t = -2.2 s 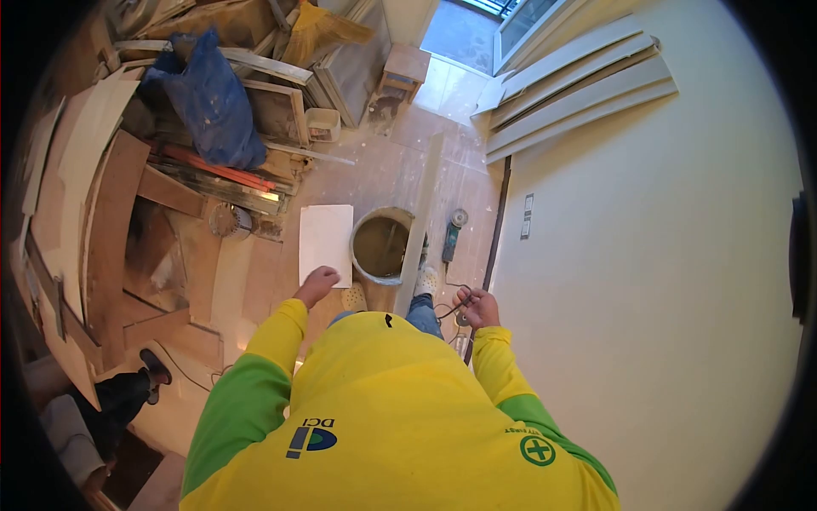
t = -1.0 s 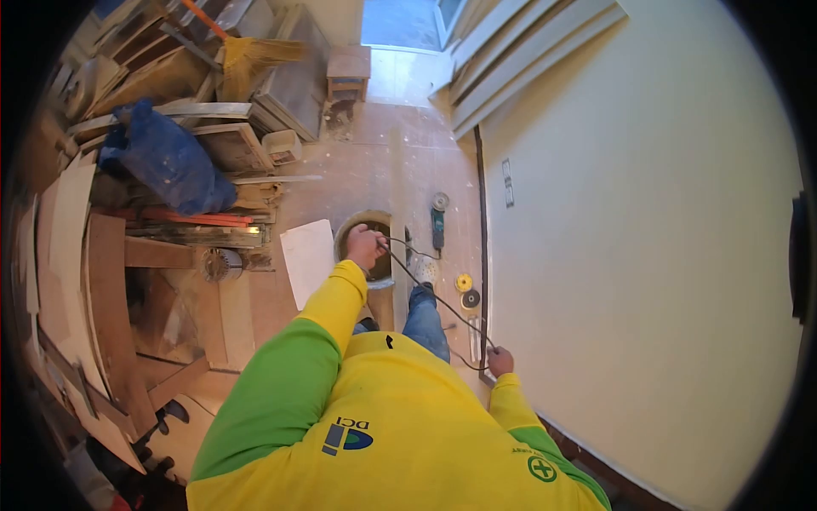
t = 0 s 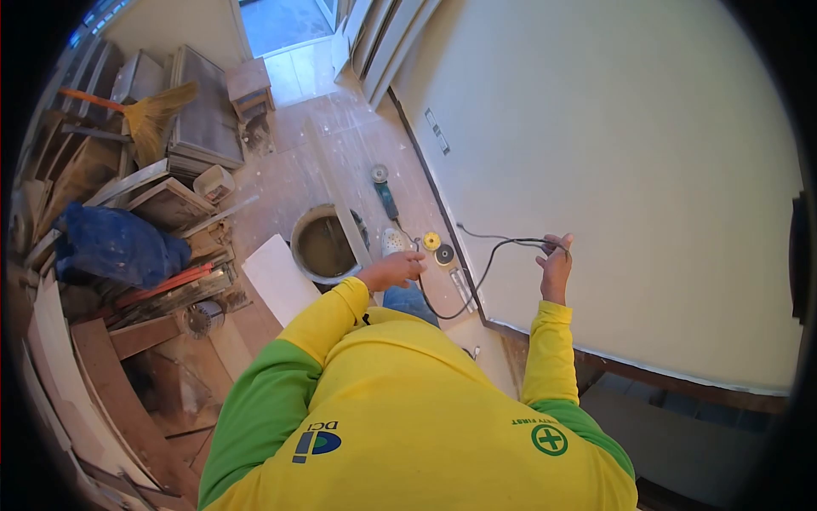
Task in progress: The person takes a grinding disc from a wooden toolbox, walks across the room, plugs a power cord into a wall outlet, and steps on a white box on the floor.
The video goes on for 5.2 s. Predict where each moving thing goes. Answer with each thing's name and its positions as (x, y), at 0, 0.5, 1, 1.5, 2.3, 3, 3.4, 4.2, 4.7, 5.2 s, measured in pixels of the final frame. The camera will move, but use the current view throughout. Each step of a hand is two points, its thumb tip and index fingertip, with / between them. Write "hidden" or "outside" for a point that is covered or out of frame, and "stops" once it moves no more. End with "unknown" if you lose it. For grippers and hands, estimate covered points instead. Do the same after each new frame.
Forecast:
black angle grinder power cord with plug: (492, 259) (444, 287) (445, 240) (426, 168) (399, 153) (397, 153) (396, 155) (395, 156) (392, 153) (387, 149)
left hand: (415, 260)/(415, 249) (393, 198)/(407, 208) (308, 191)/(316, 190) (366, 142)/(369, 149) (436, 143)/(433, 149) stops
right hand: (570, 236)/(546, 238) (523, 257)/(478, 274) (539, 247)/(521, 260) (436, 254)/(445, 252) (423, 230)/(431, 226) stops

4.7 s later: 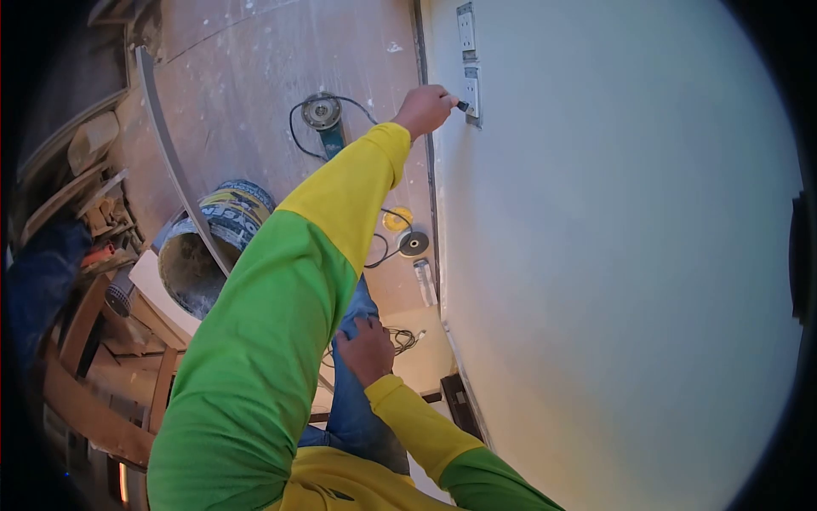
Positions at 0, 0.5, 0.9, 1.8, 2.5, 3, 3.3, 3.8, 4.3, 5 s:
black angle grinder power cord with plug: (340, 97) (327, 87) (330, 82) (336, 75) (331, 78) (313, 85) (332, 122) (336, 104) (416, 168) (405, 198)
left hand: (457, 99)/(449, 104) (448, 113)/(441, 112) (455, 117)/(451, 110) (454, 112)/(453, 104) (459, 114)/(457, 105) (454, 117)/(451, 110) (383, 144)/(383, 136) (289, 113)/(290, 111) (407, 223)/(397, 200) (468, 111)/(460, 106)
right hand: (344, 332)/(361, 320) (341, 334)/(359, 321) (344, 333)/(361, 320) (346, 334)/(362, 320) (340, 335)/(356, 323) (334, 344)/(349, 331) (327, 349)/(344, 336) (333, 350)/(351, 336) (334, 346)/(353, 331) (343, 344)/(358, 334)

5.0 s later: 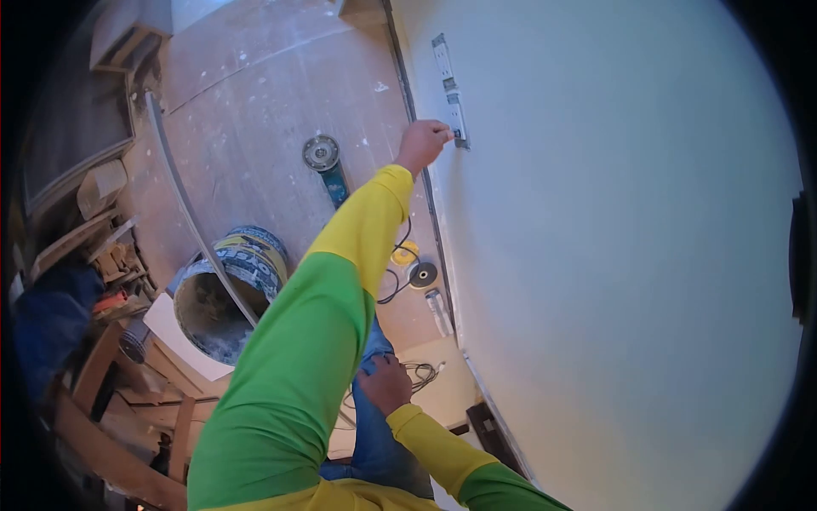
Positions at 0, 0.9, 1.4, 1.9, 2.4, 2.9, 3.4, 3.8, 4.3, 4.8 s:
black angle grinder power cord with plug: (408, 227) (384, 231) stops
right hand: (363, 371)/(377, 360) (353, 410)/(373, 392) (418, 483)/(434, 476) (404, 491)/(418, 481) outside/(425, 504) (386, 498)/(384, 498) (389, 502)/(388, 495) (396, 491)/(395, 490) (386, 499)/(388, 494) (386, 505)/(386, 504)

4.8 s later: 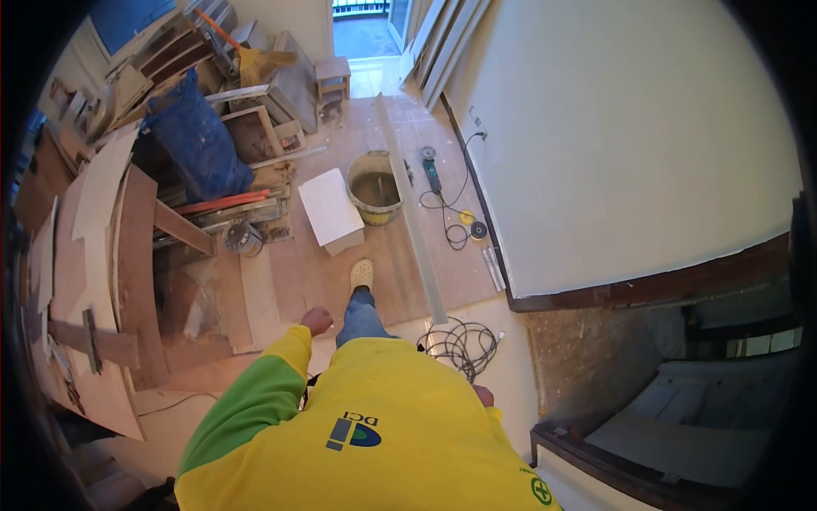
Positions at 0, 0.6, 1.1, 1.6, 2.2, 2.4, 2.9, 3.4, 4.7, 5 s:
white rectangular box: (331, 210) (331, 210) (331, 210) (331, 210) (331, 210) (331, 210) (331, 210) (331, 210) (335, 215) (352, 239)
left hand: (332, 320)/(330, 322) (335, 318)/(332, 320) (331, 314)/(328, 316) (337, 312)/(332, 316) (367, 346)/(348, 350) (370, 342)/(352, 349) (362, 337)/(345, 345) (333, 274)/(330, 286) (324, 228)/(325, 230) (345, 255)/(345, 258)
right hand: (470, 387)/(468, 389) (474, 377)/(472, 376) (468, 381)/(464, 382) (473, 375)/(471, 376) (461, 369)/(458, 371) (468, 385)/(465, 387) (458, 377)/(455, 377) (460, 346)/(460, 350) (448, 320)/(450, 324) (454, 334)/(456, 337)

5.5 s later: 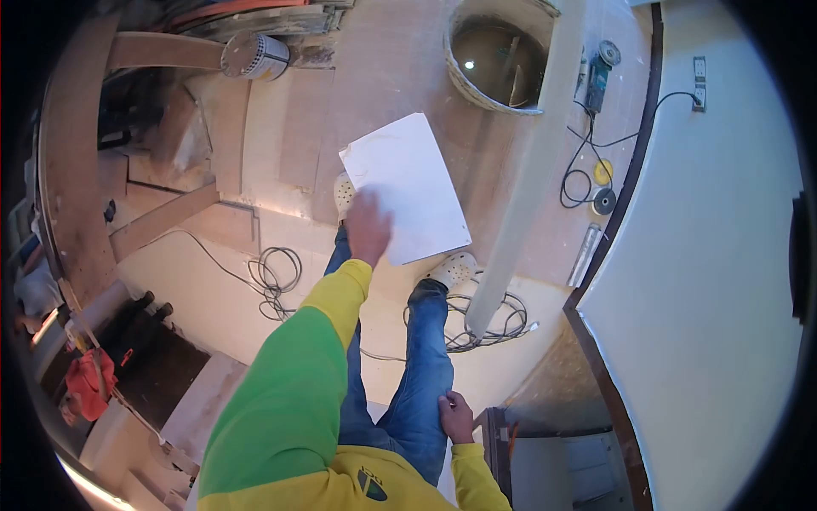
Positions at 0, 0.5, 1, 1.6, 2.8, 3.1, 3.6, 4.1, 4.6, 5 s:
left hand: (388, 216)/(375, 197) (302, 143)/(276, 140) (408, 250)/(409, 218) (287, 277)/(279, 269) (48, 255)/(55, 269) stops
right hand: (444, 397)/(449, 392) (425, 383)/(433, 379) (410, 379)/(419, 376) (390, 375)/(405, 371) (400, 355)/(431, 343) (458, 411)/(470, 404) (440, 377)/(458, 368) (437, 411)/(458, 403) (468, 413)/(489, 392) (448, 446)/(464, 436)

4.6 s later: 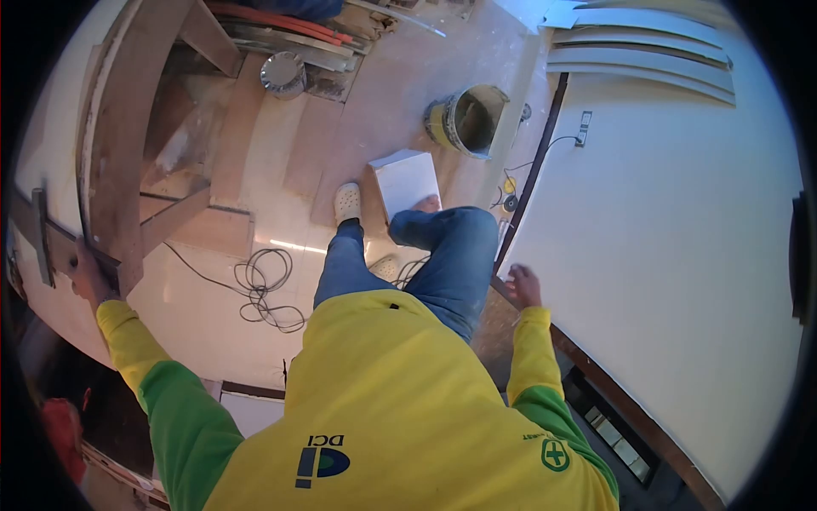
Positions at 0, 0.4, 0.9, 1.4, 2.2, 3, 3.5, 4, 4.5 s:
right hand: (513, 268)/(512, 267) (497, 304)/(496, 306) (495, 321)/(494, 321) (493, 321)/(492, 322) (489, 320)/(487, 321) (499, 317)/(496, 317) (493, 324)/(491, 326) (513, 285)/(512, 283) (500, 290)/(499, 289)

